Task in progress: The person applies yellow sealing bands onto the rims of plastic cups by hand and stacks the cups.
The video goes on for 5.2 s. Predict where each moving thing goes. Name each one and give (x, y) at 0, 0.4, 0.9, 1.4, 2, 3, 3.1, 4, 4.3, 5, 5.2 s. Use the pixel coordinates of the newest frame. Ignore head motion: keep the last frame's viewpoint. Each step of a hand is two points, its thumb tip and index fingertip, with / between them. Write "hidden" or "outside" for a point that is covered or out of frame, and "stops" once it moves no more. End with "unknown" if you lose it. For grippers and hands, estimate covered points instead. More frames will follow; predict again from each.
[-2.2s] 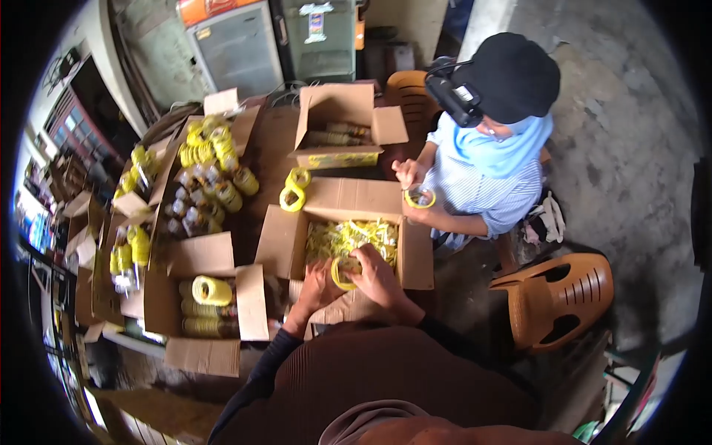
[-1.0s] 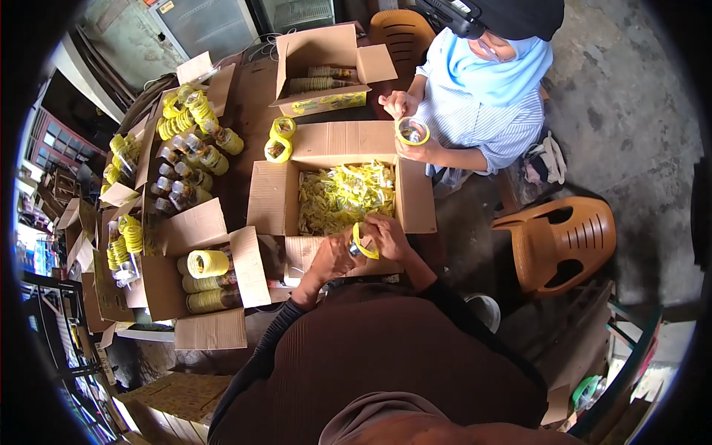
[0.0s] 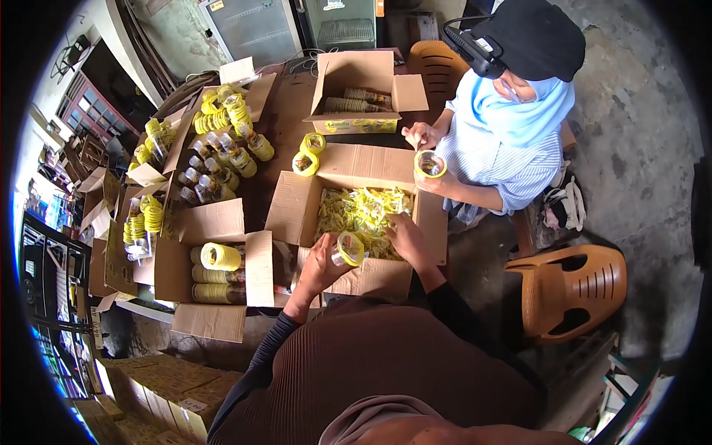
clear plastic cup with yellow rim: (347, 250) (354, 259) (364, 275) (380, 270) (349, 263) (358, 254) (361, 259) (350, 252) (353, 252) (368, 257) (365, 259)
left hand: (354, 259)/(339, 234) (362, 277)/(347, 237) (369, 295)/(375, 277) (380, 288)/(383, 269) (352, 275)/(330, 244) (364, 271)/(355, 246) (364, 272)/(354, 246) (350, 265)/(336, 234) (355, 262)/(345, 235) (377, 270)/(369, 247) (369, 267)/(358, 253)
right hand: (387, 224)/(391, 215) (360, 245)/(363, 240) (366, 271)/(370, 265) (381, 252)/(383, 252) (383, 219)/(386, 219) (355, 246)/(362, 241) (361, 241)/(366, 238) (395, 230)/(393, 225) (366, 241)/(371, 236) (365, 246)/(370, 241) (360, 246)/(365, 244)

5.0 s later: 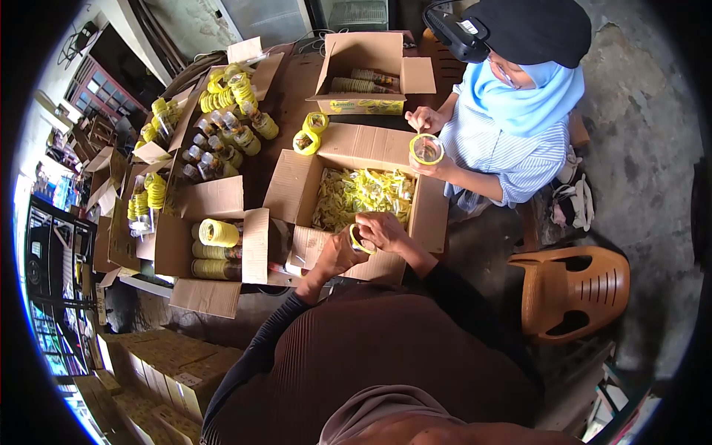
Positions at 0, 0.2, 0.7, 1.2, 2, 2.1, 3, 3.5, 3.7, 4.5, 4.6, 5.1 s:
clear plastic cup with yellow rim: (360, 239) (358, 241) (339, 247) (339, 229) (315, 225) (314, 227) (322, 214) (333, 221) (333, 221) (335, 230) (326, 227) (326, 225)
flat metal cutter blade: (354, 235) (354, 235) (354, 235) (354, 235) (341, 242) (342, 241) (353, 209) (357, 223) (357, 224) (354, 228) (350, 231) (353, 223)
left hand: (369, 253)/(362, 230) (361, 250)/(352, 235) (352, 256)/(332, 236) (352, 239)/(332, 215) (332, 235)/(309, 202) (329, 239)/(306, 201) (339, 222)/(314, 198) (350, 225)/(324, 206) (349, 224)/(326, 209) (347, 235)/(328, 216) (342, 231)/(320, 213) (334, 229)/(328, 217)
right hand: (358, 228)/(364, 223) (353, 228)/(359, 225) (388, 205)/(378, 195) (346, 184)/(331, 155) (359, 227)/(359, 222) (354, 232)/(356, 227) (363, 219)/(366, 215) (367, 235)/(366, 226) (365, 233)/(364, 224) (357, 224)/(360, 224) (360, 232)/(363, 232) (367, 229)/(369, 225)

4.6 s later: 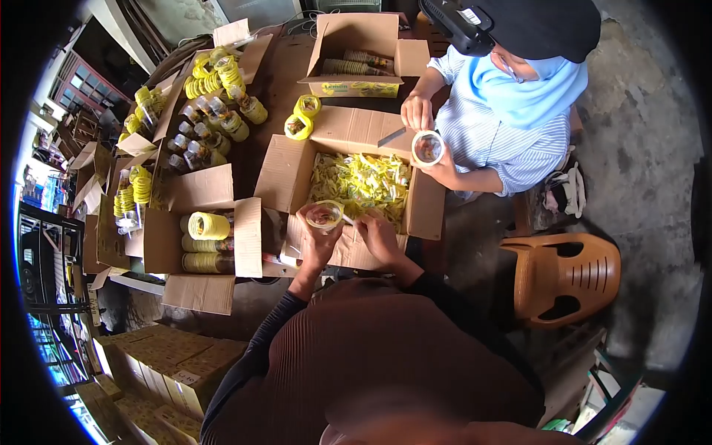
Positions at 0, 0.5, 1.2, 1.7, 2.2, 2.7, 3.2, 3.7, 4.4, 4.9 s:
clear plastic cup with yellow rim: (324, 217) (324, 216) (324, 210) (327, 207) (319, 202) (327, 211) (337, 221) (330, 212) (336, 207) (358, 216)
flat metal cutter blade: (348, 220) (353, 212) (346, 221) (345, 227) (344, 232) (348, 243) stops
left hand: (341, 221)/(317, 202) (332, 219)/(326, 207) (335, 220)/(331, 214) (338, 215)/(335, 209) (331, 216)/(329, 206) (335, 225)/(335, 219) (337, 236)/(338, 232) (337, 225)/(336, 219) (344, 219)/(343, 212) (357, 237)/(358, 229)
right hand: (358, 221)/(361, 221) (366, 218)/(368, 213) (355, 224)/(356, 220) (361, 218)/(363, 216) (358, 229)/(359, 227) (351, 209)/(349, 208) (370, 202)/(374, 201) (362, 209)/(361, 205) (352, 238)/(358, 234) (377, 215)/(378, 211)

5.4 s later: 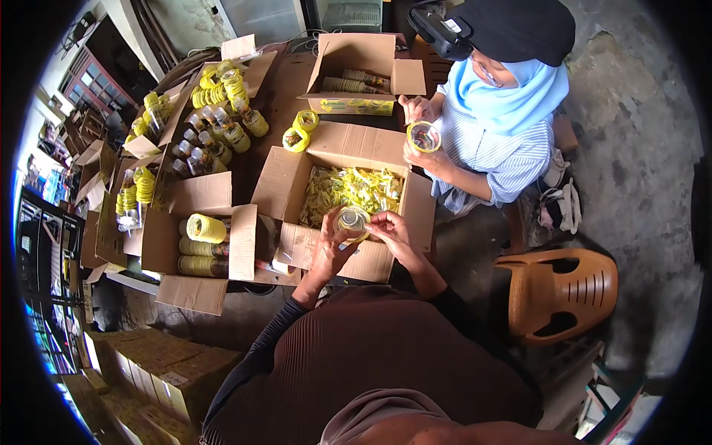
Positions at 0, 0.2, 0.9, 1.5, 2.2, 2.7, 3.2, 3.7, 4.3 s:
clear plastic cup with yellow rim: (353, 224) (355, 225) (357, 232) (310, 244) (298, 235) (318, 232) (341, 235) (356, 235) (363, 241)
flat metal cutter blade: hidden hidden hidden (335, 246) (335, 219) (332, 231) (358, 229) hidden hidden
left hand: (359, 241)/(359, 229) (361, 241)/(362, 231) (368, 248)/(341, 221) (313, 240)/(293, 219) (311, 239)/(290, 218) (328, 234)/(306, 221) (350, 237)/(328, 230) (364, 242)/(341, 232) (368, 249)/(351, 234)
right hand: (368, 223)/(370, 220) (376, 220)/(374, 221) (373, 227)/(374, 228) (348, 246)/(350, 233) (344, 231)/(347, 224) (341, 240)/(341, 232) (360, 231)/(360, 223) (377, 226)/(377, 222) (378, 228)/(376, 224)

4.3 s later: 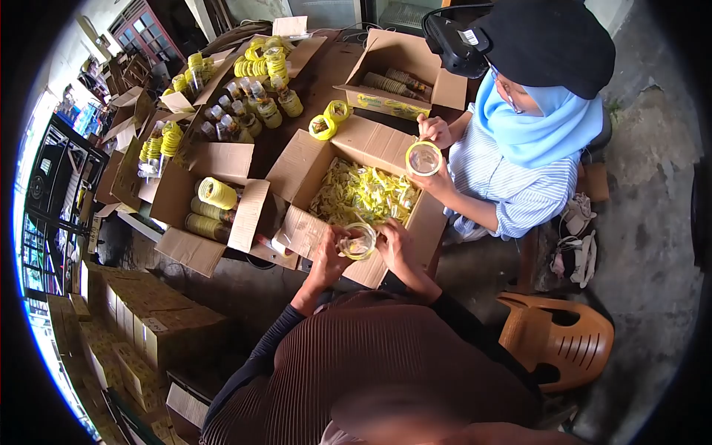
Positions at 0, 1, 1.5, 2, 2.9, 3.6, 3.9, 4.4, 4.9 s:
clear plastic cup with yellow rim: (357, 241) (325, 229) (311, 228) (302, 212) (295, 225) (291, 225) (295, 226) (303, 219) (325, 214)
flat metal cutter blade: hidden (358, 254) (352, 250) (318, 241) hidden hidden hidden (356, 250) (356, 250)
left hand: (360, 250)/(346, 231) (335, 244)/(327, 204) (304, 234)/(326, 207) (300, 213)/(310, 192) (294, 238)/(296, 195) (292, 233)/(290, 198) (298, 232)/(298, 203) (313, 216)/(302, 192) (338, 219)/(324, 194)
right hand: (377, 232)/(376, 228) (344, 228)/(345, 231) (333, 225)/(335, 229) (300, 238)/(303, 237) (312, 223)/(316, 222) (310, 218)/(312, 214) (313, 220)/(314, 215) (337, 212)/(342, 209) (336, 211)/(337, 208)

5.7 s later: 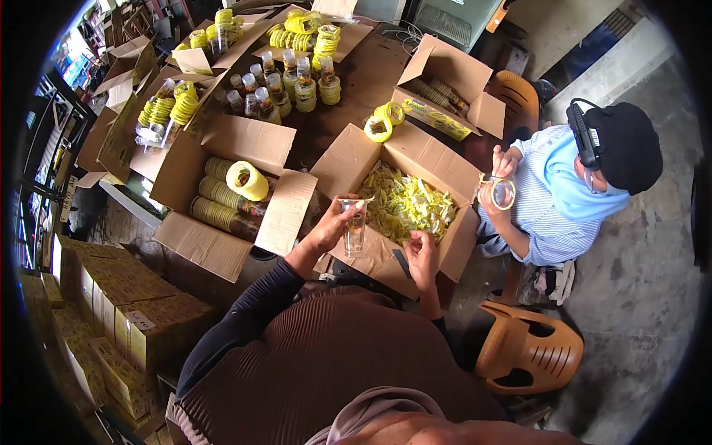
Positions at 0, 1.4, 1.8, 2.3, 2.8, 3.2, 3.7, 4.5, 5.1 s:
clear plastic cup with yellow rim: (354, 225) (484, 372) (452, 374) (396, 347) (306, 258) (211, 181) (241, 185) (240, 175) (213, 182)
stack of yellow-rimmed cups: (248, 180) (248, 180) (248, 180) (248, 180) (248, 180) (248, 180) (254, 189) (253, 182) (228, 185)
left hand: (357, 201)/(356, 195) (384, 272)/(386, 260) (371, 307)/(371, 295) (390, 346)/(388, 318) (305, 254)/(291, 225) (223, 178)/(209, 149) (260, 172)/(252, 150) (250, 148)/(248, 134) (307, 150)/(299, 127)
right hand: (408, 238)/(413, 232) (483, 384)/(482, 379) (452, 383)/(453, 383) (407, 357)/(412, 338) (378, 317)/(386, 295) (366, 286)/(370, 271) (364, 279)/(369, 266) (369, 281)/(372, 270) (378, 288)/(384, 277)

